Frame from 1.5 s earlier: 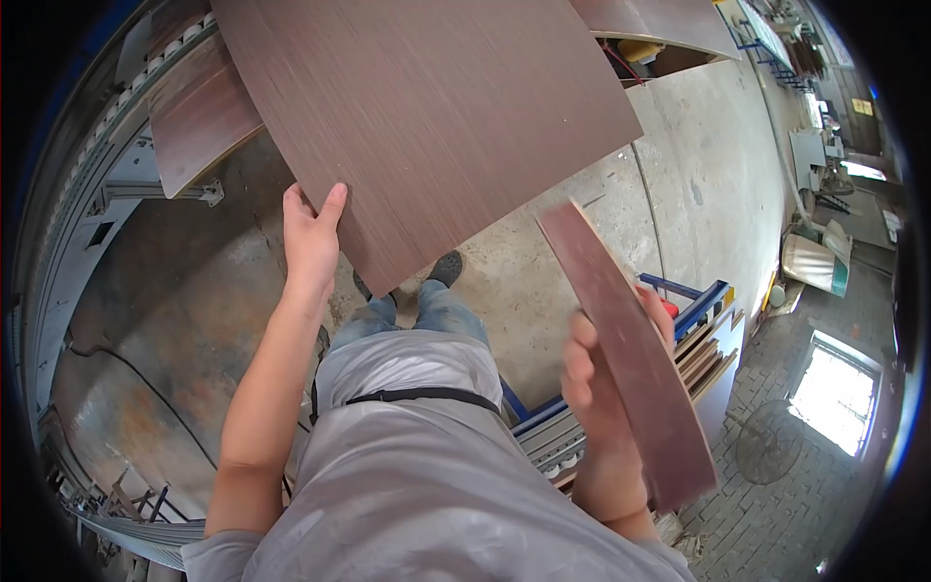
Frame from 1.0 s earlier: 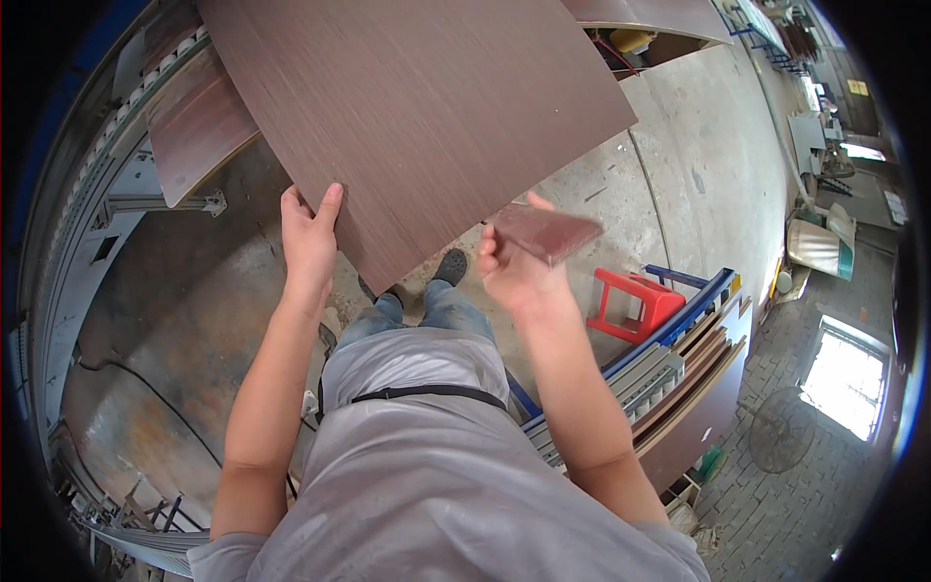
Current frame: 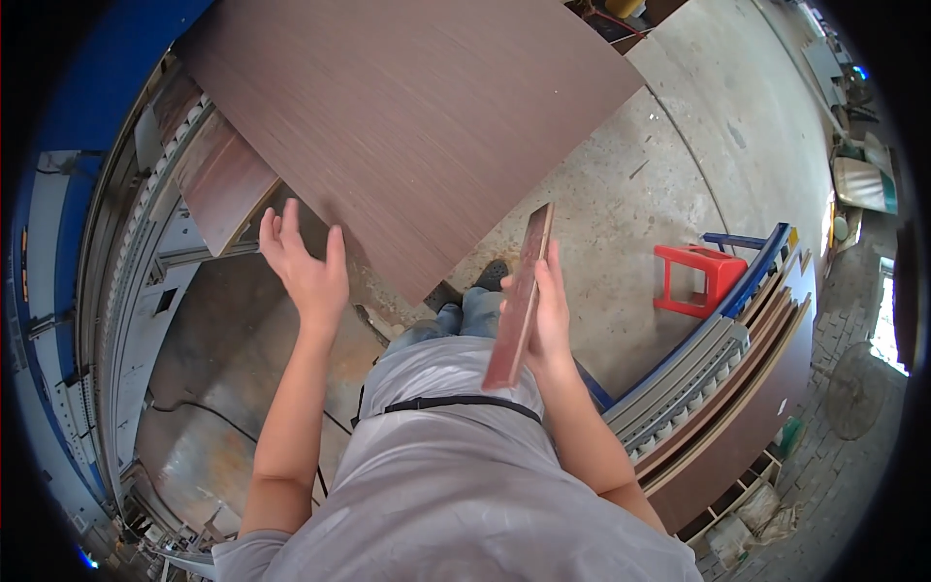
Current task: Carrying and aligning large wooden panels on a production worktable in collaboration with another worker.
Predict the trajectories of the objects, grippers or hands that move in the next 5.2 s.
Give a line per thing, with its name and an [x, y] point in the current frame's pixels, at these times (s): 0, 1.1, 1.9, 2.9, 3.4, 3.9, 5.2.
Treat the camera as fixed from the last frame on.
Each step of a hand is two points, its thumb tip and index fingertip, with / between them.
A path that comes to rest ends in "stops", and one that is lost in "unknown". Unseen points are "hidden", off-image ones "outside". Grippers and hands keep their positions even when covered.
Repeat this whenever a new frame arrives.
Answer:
large brown wooden panel with white label: [407, 80] [407, 80] [407, 80] [386, 76] [390, 83] [395, 86] [401, 84]
narrow reddish-brown wooden strip: [519, 295] [596, 269] [462, 394] [650, 300] [583, 315] [555, 350] [456, 352]
left hand: [330, 223]/[279, 206] [464, 237]/[466, 185] [457, 357]/[511, 333] [403, 163]/[393, 111] stops
right hand: [550, 262]/[547, 244] [573, 307]/[597, 268] [502, 364]/[494, 321] [685, 322]/[734, 308] [554, 311]/[616, 293] [529, 365]/[595, 349] [420, 327]/[467, 322]

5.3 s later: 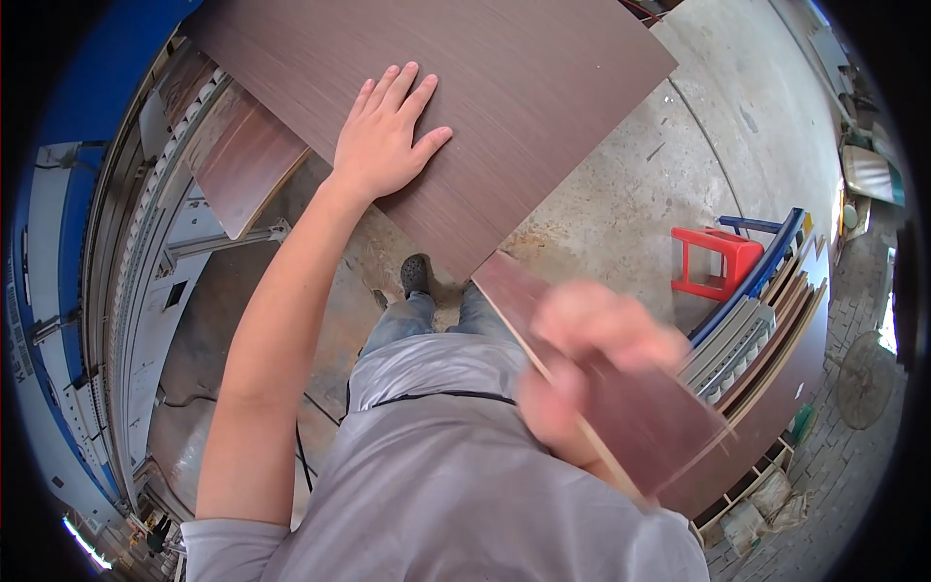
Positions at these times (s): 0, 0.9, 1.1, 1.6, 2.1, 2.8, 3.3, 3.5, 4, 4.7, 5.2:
large brown wooden panel with white label: [429, 58] [425, 58] [424, 58] [426, 51] [406, 34] [406, 34] [383, 50] [392, 37] [467, 36] [579, 13] [595, 5]
narrow reddish-brown wooden strip: [596, 371] [607, 253] [716, 327] [759, 341] [733, 330] outside outside outside outside outside [655, 2]
right hand: [556, 357]/[620, 360] [558, 232]/[608, 218] [714, 330]/[772, 328] [813, 389]/[838, 372] [761, 320]/[774, 315] outside outside outside/[645, 5] outside [735, 28]/[731, 12] [660, 7]/outside

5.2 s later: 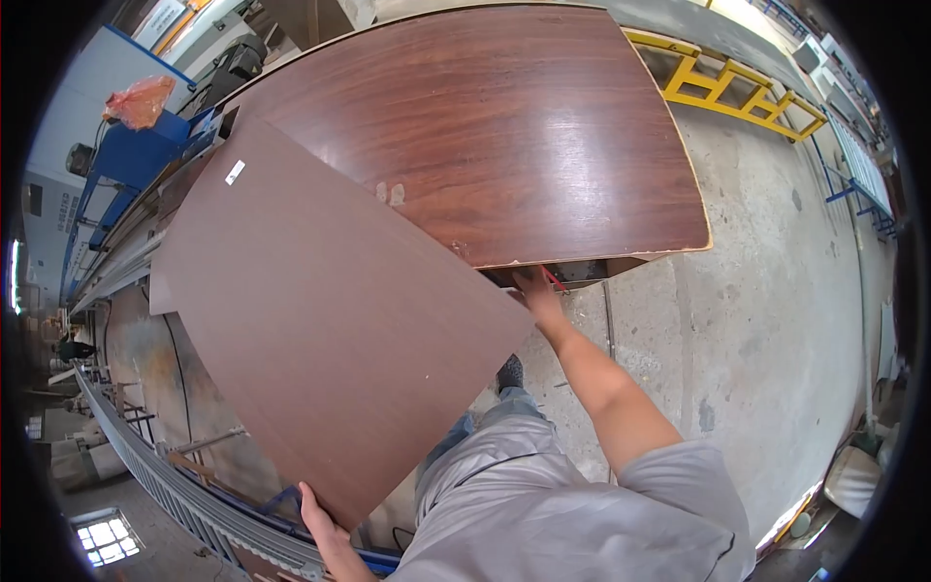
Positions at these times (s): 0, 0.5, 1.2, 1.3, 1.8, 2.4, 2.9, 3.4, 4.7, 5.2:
large brown wooden panel with white label: [323, 298] [371, 248] [469, 228] [473, 242] [499, 282] [477, 281] [489, 274] [474, 292] [501, 309] [516, 299]
left hand: [300, 484]/[314, 472] [393, 455]/[409, 444] [258, 354]/[253, 358] [248, 341]/[233, 346] [280, 377]/[288, 383] [277, 370]/[289, 373] [274, 375]/[293, 378] [285, 382]/[302, 389] [297, 423]/[300, 420] [304, 447]/[306, 425]
right hand: [515, 290]/[517, 271] [528, 385]/[511, 380] [687, 328]/[660, 320] [710, 321]/[689, 316] [748, 302]/[743, 305] unknown

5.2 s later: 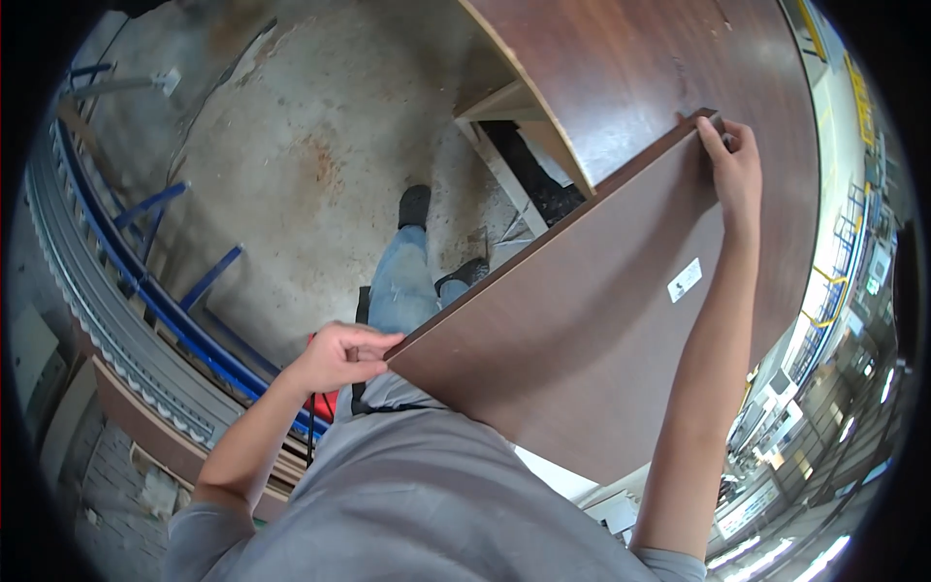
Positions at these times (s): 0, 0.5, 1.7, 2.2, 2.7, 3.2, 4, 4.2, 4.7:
large brown wooden panel with white label: [596, 335] [584, 346] [584, 354] [607, 316] [582, 250] [562, 238] [569, 195] [565, 219] hidden
left hand: [382, 370]/[401, 338] [399, 368]/[405, 335] [397, 352]/[388, 322] [436, 327]/[447, 311] [476, 365]/[480, 338] [390, 347]/[411, 329] [434, 347]/[437, 331] [428, 344]/[431, 331] [370, 359]/[374, 357]
right hand: [702, 120]/[719, 126] [709, 112]/[727, 115] [699, 102]/[723, 109] [709, 294]/[726, 279] [633, 427]/[615, 417] [581, 394]/[577, 376] [564, 380]/[562, 364] [566, 370]/[563, 364] [557, 341]/[554, 315]

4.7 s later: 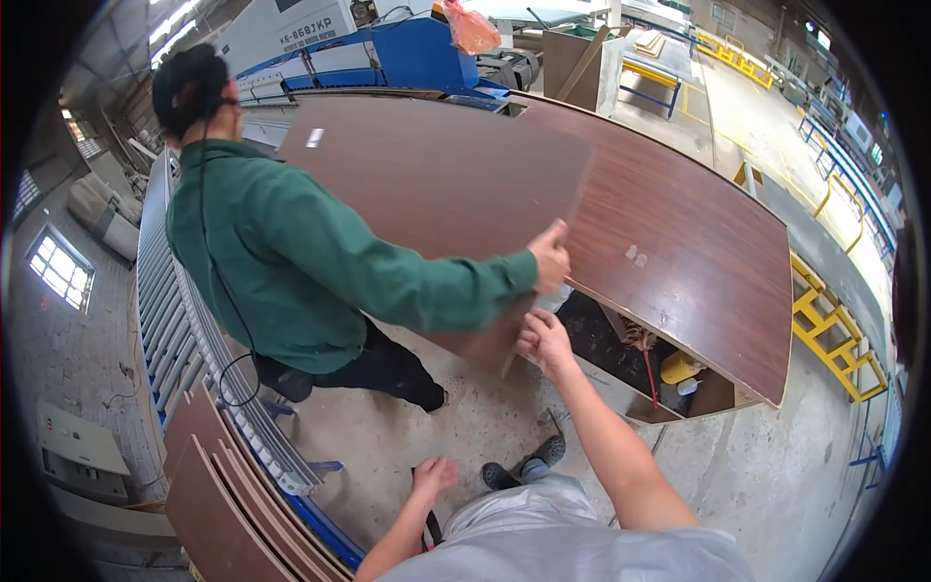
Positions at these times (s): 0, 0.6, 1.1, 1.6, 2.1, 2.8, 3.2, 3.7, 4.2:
left hand: [443, 459]/[448, 463] [409, 500]/[411, 496] [357, 215]/[343, 181] [480, 432]/[464, 430] [449, 451]/[454, 458] [471, 466]/[480, 466] [414, 499]/[409, 503] outside outside
right hand: [531, 316]/[527, 312] [578, 393]/[577, 392] [561, 245]/[561, 237] [543, 252]/[544, 244] [545, 254]/[543, 245] [539, 241]/[536, 236] [514, 224]/[513, 221] [457, 264]/[460, 255] [388, 394]/[383, 389]

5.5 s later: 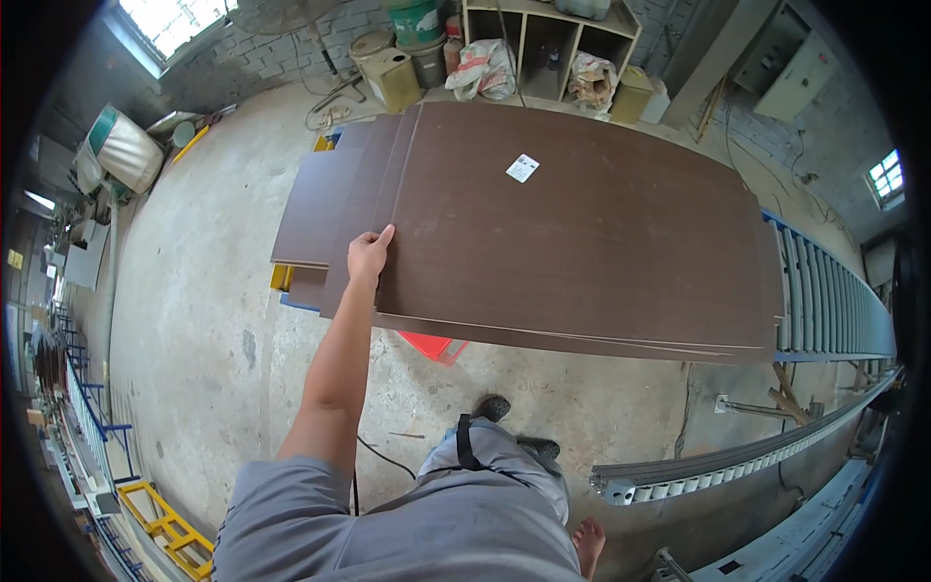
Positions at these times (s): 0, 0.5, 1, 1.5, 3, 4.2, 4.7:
large brown wooden panel with white label: [575, 226] [578, 227] [579, 224] [546, 213] [522, 205] [515, 201] [514, 200]
left hand: [392, 228]/[386, 244] [388, 230]/[380, 239] [431, 195]/[406, 172] [426, 132]/[420, 122] [425, 120]/[429, 114] stops
right hand: [588, 522]/[587, 519] [564, 537]/[561, 532] [559, 521]/[557, 518] [549, 329]/[550, 318] [506, 256]/[517, 243] stops

